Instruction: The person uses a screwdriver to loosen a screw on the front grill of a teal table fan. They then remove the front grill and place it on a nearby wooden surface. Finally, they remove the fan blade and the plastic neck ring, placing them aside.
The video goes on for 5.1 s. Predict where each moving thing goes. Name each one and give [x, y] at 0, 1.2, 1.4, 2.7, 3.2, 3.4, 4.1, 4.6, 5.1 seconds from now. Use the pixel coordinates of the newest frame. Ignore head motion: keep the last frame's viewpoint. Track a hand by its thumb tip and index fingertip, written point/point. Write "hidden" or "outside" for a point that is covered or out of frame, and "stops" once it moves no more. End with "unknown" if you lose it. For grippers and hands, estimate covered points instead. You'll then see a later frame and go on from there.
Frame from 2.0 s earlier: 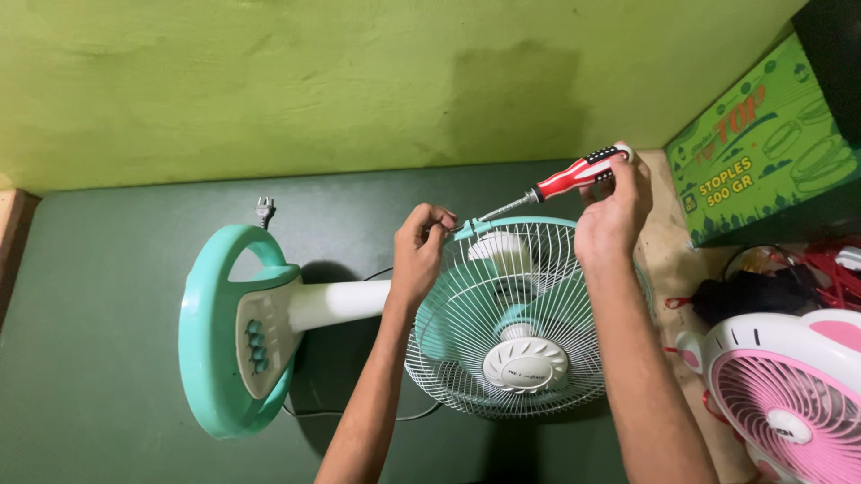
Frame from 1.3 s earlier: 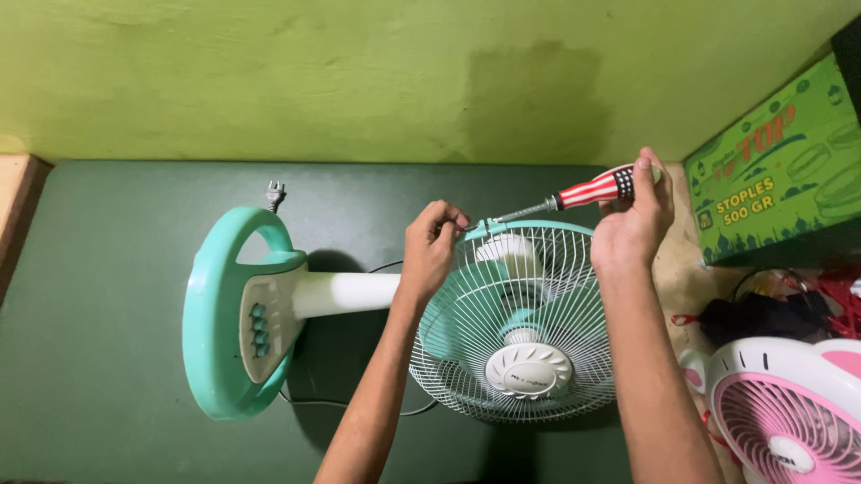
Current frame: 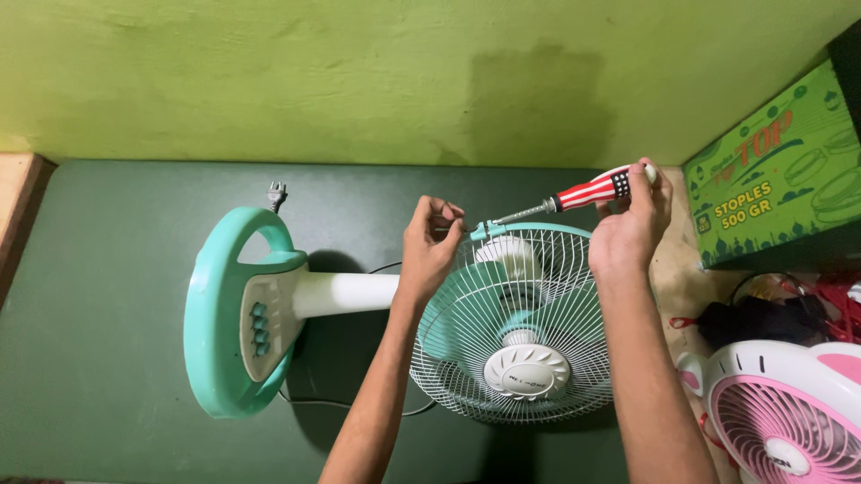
left hand: [459, 221]/[449, 218] [450, 216]/[465, 213] [461, 215]/[468, 211] [466, 220]/[458, 231] [467, 223]/[460, 229] [463, 218]/[458, 228] [470, 227]/[462, 230] [468, 222]/[460, 229] [465, 216]/[463, 223]

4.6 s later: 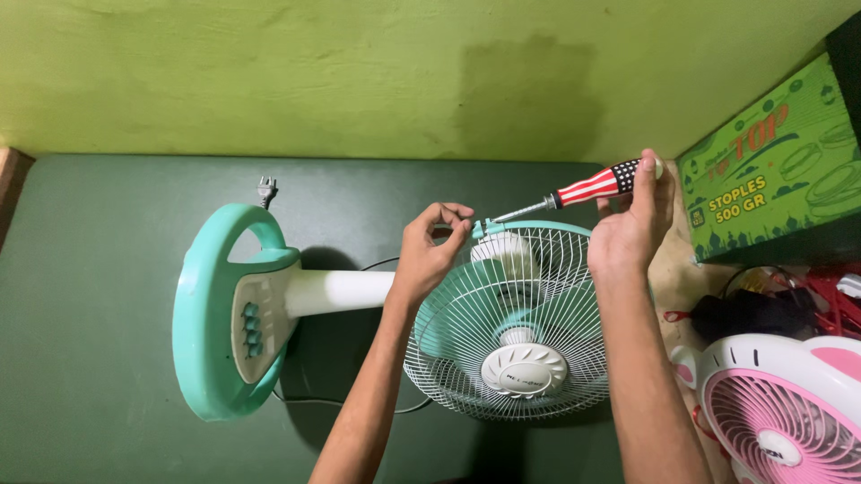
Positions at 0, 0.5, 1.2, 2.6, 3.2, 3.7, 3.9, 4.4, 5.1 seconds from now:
left hand: [467, 223]/[458, 230] [464, 217]/[462, 223] [466, 226]/[465, 227] [477, 238]/[480, 222] stops
right hand: [653, 167]/[647, 156] [650, 167]/[651, 157] [649, 168]/[647, 159] [645, 172]/[647, 167] [641, 170]/[648, 162] [640, 178]/[646, 164] [642, 175]/[644, 168] [645, 176]/[648, 165] [650, 176]/[645, 166]

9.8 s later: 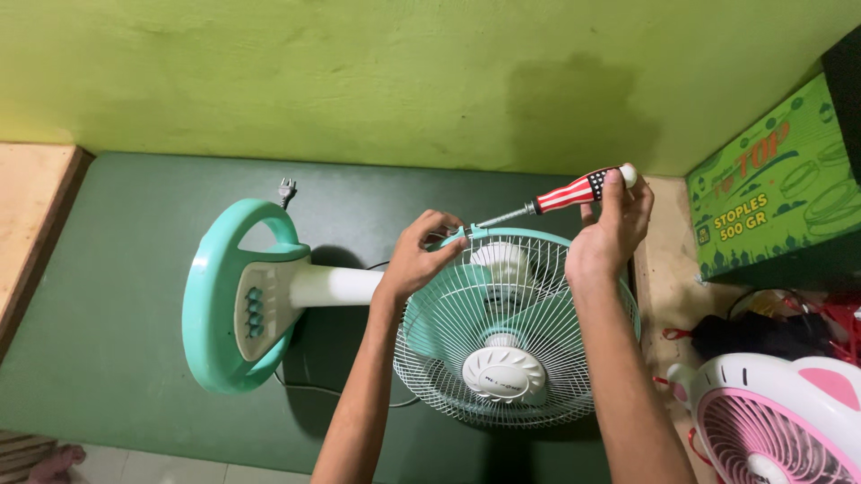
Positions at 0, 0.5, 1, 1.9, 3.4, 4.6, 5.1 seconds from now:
left hand: [465, 242]/[461, 230] [467, 241]/[459, 228] [451, 241]/[452, 226] [440, 237]/[445, 222] [452, 236]/[456, 223] [456, 240]/[458, 224] [456, 242]/[458, 226]
right hand: [615, 180]/[627, 173] [616, 178]/[626, 169] [607, 179]/[617, 167] [594, 172]/[607, 164] [606, 175]/[618, 168] [610, 174]/[615, 169] [609, 179]/[621, 164]

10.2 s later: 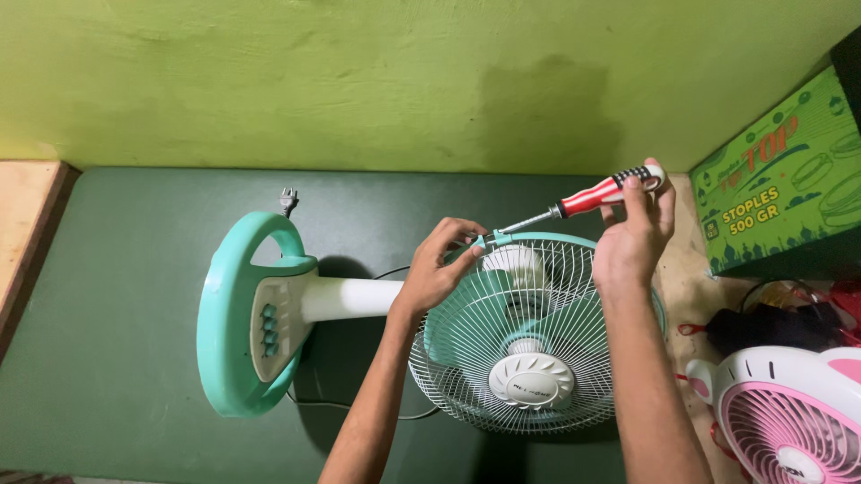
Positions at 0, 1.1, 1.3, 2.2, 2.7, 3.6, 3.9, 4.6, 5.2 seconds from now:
screwdriver with American flag handle: [581, 202] [522, 259] [377, 308] outside outside [68, 310] [77, 304] [59, 301] outside
left hand: [483, 248]/[483, 237] [414, 255]/[411, 257] [344, 282]/[349, 276] outside/[1, 450] [20, 372]/[40, 372] [113, 321]/[105, 304] [117, 317]/[109, 303] [104, 304]/[95, 289] [143, 368]/[149, 359]
right hand: [637, 182]/[652, 165] [583, 200]/[601, 175] [453, 221]/[478, 185] outside [66, 322]/[102, 299] [154, 372]/[183, 321] [153, 375]/[183, 323] [177, 325]/[186, 332] [266, 402]/[266, 406]

